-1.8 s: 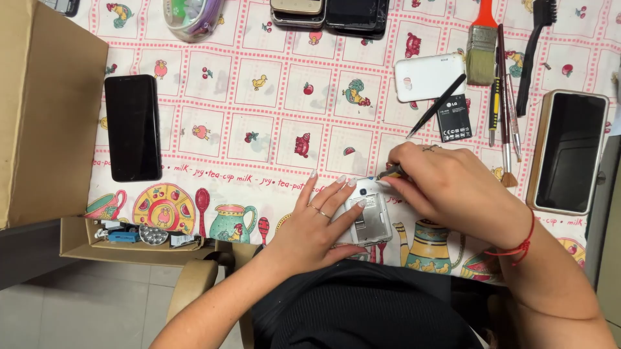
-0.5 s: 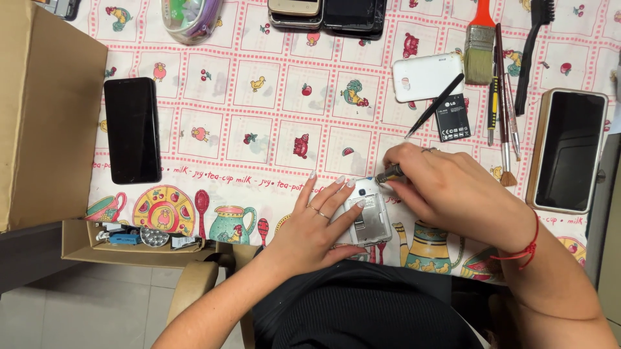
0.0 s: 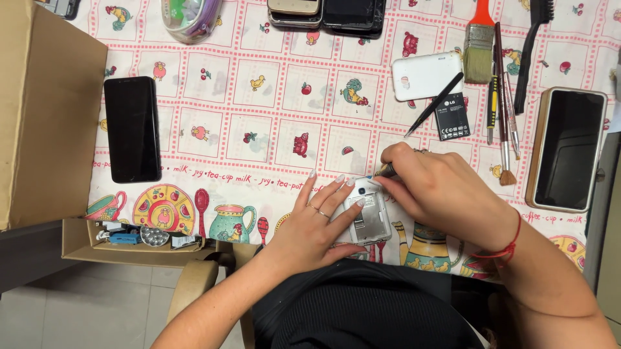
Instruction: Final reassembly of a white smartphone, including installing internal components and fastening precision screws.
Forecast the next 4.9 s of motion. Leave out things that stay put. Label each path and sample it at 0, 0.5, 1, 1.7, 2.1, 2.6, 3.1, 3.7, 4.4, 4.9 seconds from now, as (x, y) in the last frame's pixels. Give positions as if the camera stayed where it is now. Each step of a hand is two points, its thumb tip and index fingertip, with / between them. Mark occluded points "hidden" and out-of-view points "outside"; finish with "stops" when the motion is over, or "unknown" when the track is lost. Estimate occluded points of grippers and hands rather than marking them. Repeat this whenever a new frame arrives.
yellow and black screwdriver: (390, 169) (388, 168) (390, 169) (385, 174) (384, 175) (395, 168) (384, 174) (391, 172) (440, 112) (421, 187)
right hand: (381, 182)/(394, 165) (378, 184)/(390, 158) (385, 184)/(388, 161) (391, 182)/(383, 172) (389, 183)/(410, 183) (382, 173)/(415, 172) (384, 181)/(406, 182) (381, 174)/(393, 172) (425, 100)/(435, 89) (416, 192)/(418, 175)

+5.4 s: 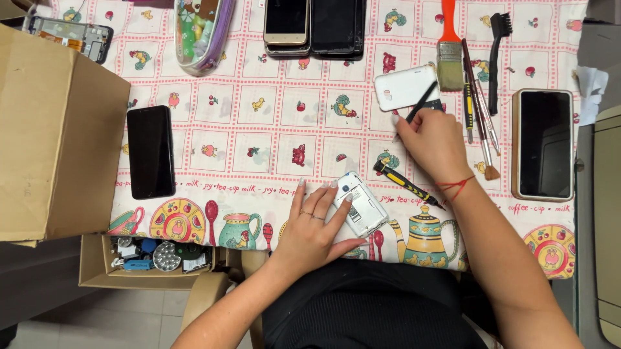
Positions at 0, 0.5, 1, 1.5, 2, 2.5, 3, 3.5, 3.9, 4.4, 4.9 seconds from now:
black tweezers: (419, 107) (380, 138) (384, 116) (377, 104) (390, 95) (398, 113) (399, 113) (400, 116) (407, 112) (406, 114) (411, 112)
left hand: (365, 240)/(350, 199) (357, 233)/(343, 216) (340, 233)/(338, 181) (332, 225)/(327, 171) (341, 228)/(336, 187) stops
right hand: (399, 120)/(411, 137) (388, 150)/(381, 163) (401, 130)/(397, 145) (381, 125)/(380, 129) (376, 125)/(379, 108) (377, 120)/(378, 111) (378, 120)/(379, 112) (377, 126)/(379, 122) (384, 123)/(387, 118) (387, 125)/(388, 121) (391, 123)/(394, 118)

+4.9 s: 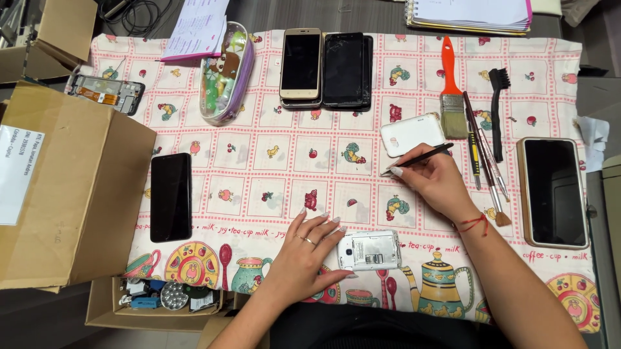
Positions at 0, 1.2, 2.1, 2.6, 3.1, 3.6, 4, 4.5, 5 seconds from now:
black tweezers: (417, 160) (383, 196) (387, 195) (388, 199) (387, 201) (385, 200) (388, 208) (387, 210) (393, 208)
right hand: (398, 170)/(400, 165) (374, 220)/(370, 208) (382, 214)/(372, 203) (379, 216)/(370, 213) (378, 220)/(371, 211) (378, 219)/(369, 209) (377, 225)/(372, 220) (376, 227)/(372, 224) (377, 225)/(375, 218)

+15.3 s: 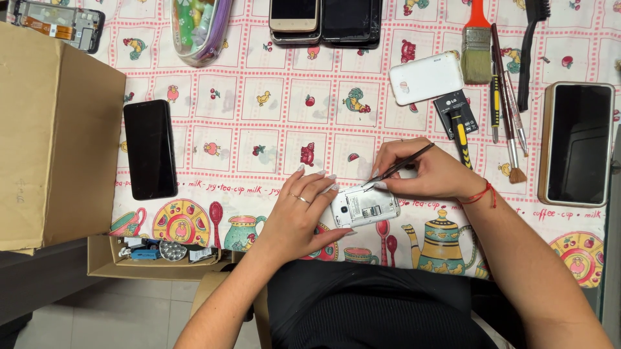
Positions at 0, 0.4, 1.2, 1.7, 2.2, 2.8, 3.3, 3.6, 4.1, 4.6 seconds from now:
black tweezers: (399, 165) (399, 165) (393, 161) (398, 149) (391, 154) (398, 149) (398, 148) (397, 148) (396, 150) (395, 158)
right hand: (379, 186)/(376, 179) (380, 185)/(376, 177) (378, 177)/(372, 171) (379, 172)/(377, 161) (375, 175)/(369, 163) (382, 167)/(375, 157) (381, 165)/(376, 156) (381, 167)/(375, 157) (380, 168)/(374, 159) (377, 177)/(373, 168)

